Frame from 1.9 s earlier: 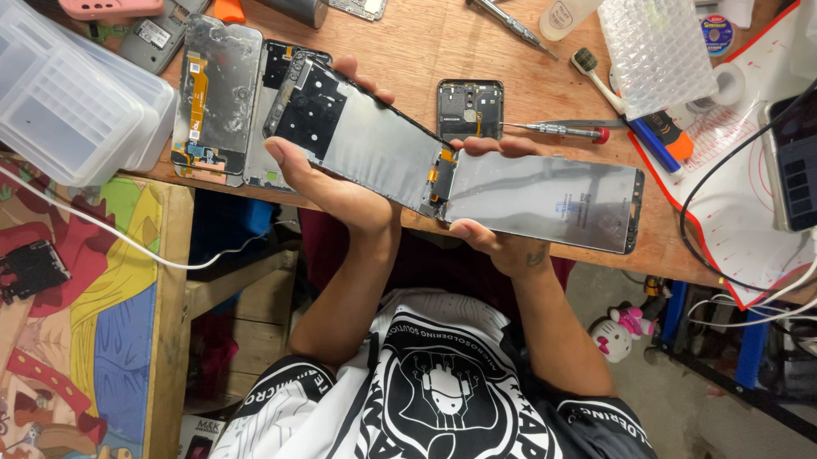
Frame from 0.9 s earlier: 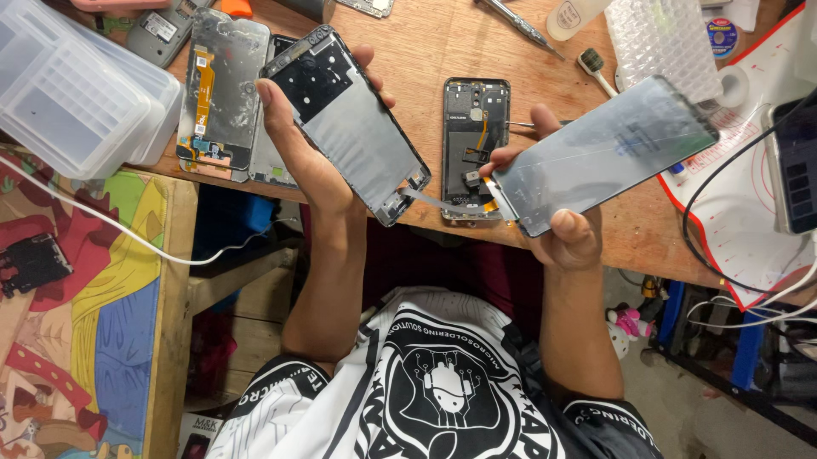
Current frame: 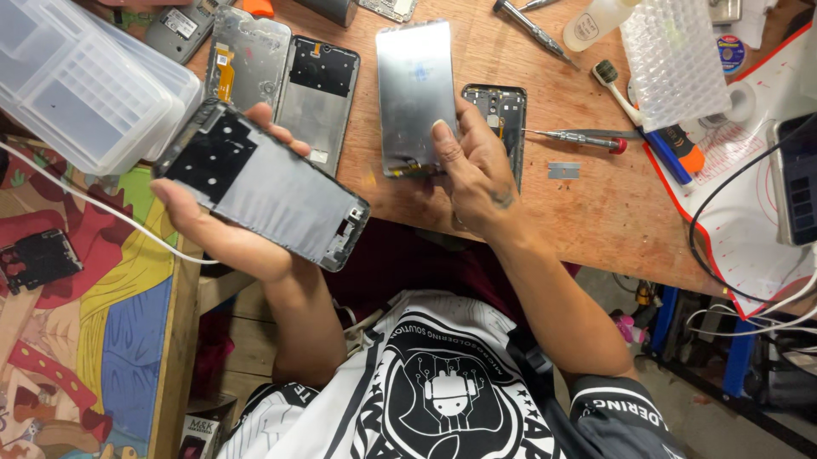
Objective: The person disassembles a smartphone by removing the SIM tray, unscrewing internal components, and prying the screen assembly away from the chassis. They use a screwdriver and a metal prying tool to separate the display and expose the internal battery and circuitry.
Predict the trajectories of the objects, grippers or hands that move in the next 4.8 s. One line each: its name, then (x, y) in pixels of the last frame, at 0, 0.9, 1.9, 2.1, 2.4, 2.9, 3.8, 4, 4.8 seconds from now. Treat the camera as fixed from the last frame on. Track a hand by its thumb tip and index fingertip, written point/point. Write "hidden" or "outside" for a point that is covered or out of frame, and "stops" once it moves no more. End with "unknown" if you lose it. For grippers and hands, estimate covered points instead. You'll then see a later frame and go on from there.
black phone midframe with grey plate: (262, 186) (385, 175) (431, 164) (444, 158) (452, 155) (422, 144) (426, 133) stops
silver-backed display panel with flex cable: (417, 97) (404, 84) stops
metal tweezers: (603, 133) (603, 133) (603, 133) (603, 133) (603, 133) (603, 133) (604, 129) (605, 128) (586, 174)
left hand: (152, 188)/(211, 115) (309, 137)/(398, 113) (365, 113)/(448, 98) (374, 110)/(474, 96) (400, 135)/(482, 124) (367, 137)/(451, 116) (387, 147)/(455, 102) stops
right hand: (437, 126)/(425, 99) (526, 168)/(526, 152) (528, 180)/(534, 171) (498, 211)/(491, 191) (497, 209)/(486, 190) (601, 157)/(613, 128) (586, 141)/(594, 124) (589, 128)/(601, 131) (559, 168)/(574, 157)

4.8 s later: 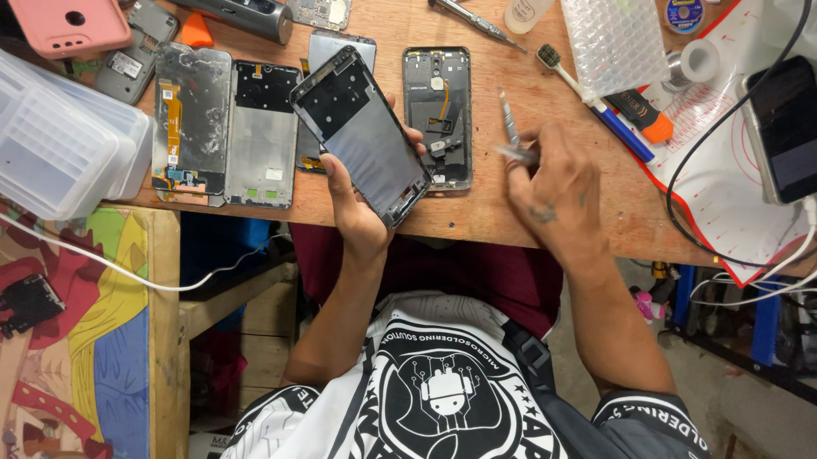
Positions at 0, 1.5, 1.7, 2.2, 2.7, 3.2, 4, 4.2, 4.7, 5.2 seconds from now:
black phone midframe with grey plate: (361, 138) (375, 118) stops
silver screwdriver with red cap: (513, 133) (558, 84) stops
metal tweezers: (529, 157) (514, 158) (517, 154) (463, 186) (462, 188) (459, 188) hidden hidden hidden hidden
left hand: (319, 156)/(387, 104) (322, 123)/(410, 94) (323, 125)/(411, 93) (330, 131)/(415, 97) (332, 125)/(415, 100) (331, 124)/(415, 96) (344, 136)/(400, 91) stops
right hand: (516, 152)/(529, 139) (510, 166)/(511, 152) (514, 158)/(516, 149) (474, 194)/(458, 176) (476, 198)/(458, 180) (477, 201)/(457, 174) (574, 164)/(571, 151) (757, 163)/(754, 143) outside outside

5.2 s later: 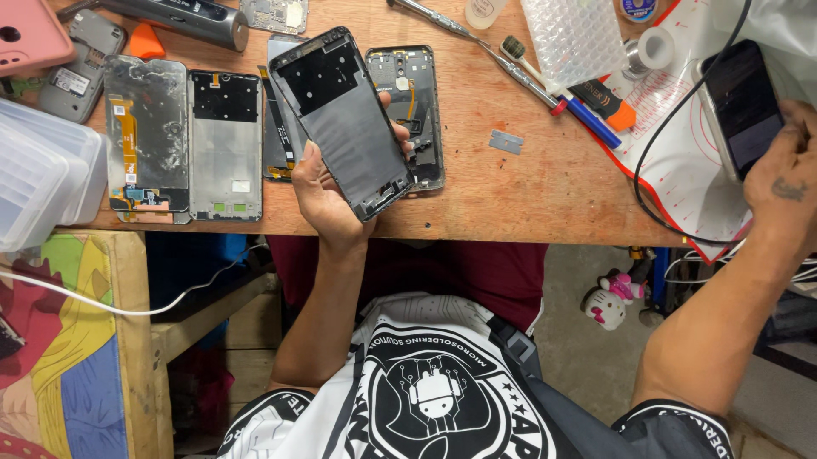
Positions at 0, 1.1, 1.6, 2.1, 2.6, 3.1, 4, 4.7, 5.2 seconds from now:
black phone midframe with grey plate: (341, 124) (355, 124) (353, 126) (349, 122) (354, 126) (358, 128) (352, 127) (353, 125) (338, 126)
left hand: (307, 145)/(361, 94) (313, 140)/(385, 109) (308, 136)/(386, 109) (306, 137)/(383, 114) (311, 140)/(383, 117) (316, 140)/(386, 126) (309, 139)/(379, 121) stops
right hand: (795, 136)/(780, 111) (440, 202)/(428, 177) (446, 208)/(424, 190) (455, 207)/(418, 194) (455, 203)/(424, 194) (449, 206)/(422, 197) (451, 199)/(421, 190) (446, 212)/(415, 188) (448, 201)/(428, 182)

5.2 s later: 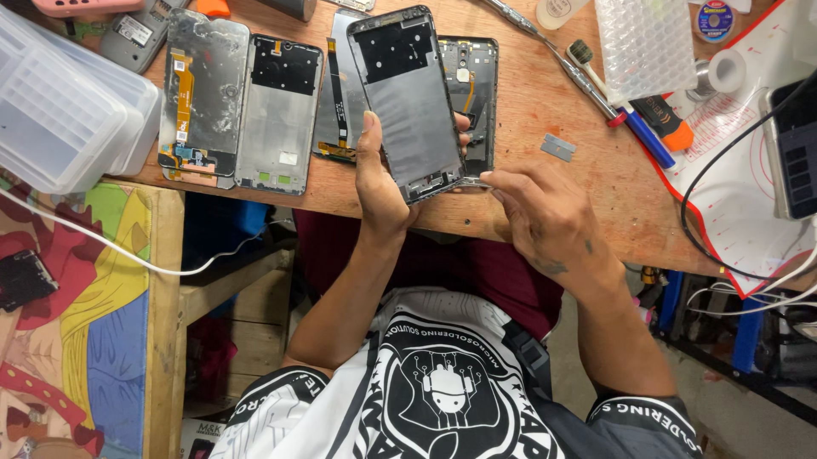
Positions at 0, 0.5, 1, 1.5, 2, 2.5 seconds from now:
right hand: (501, 196)/(487, 175) (499, 197)/(479, 176) (482, 199)/(475, 175) (476, 194)/(481, 178) (474, 197)/(481, 186) (484, 192)/(475, 177)

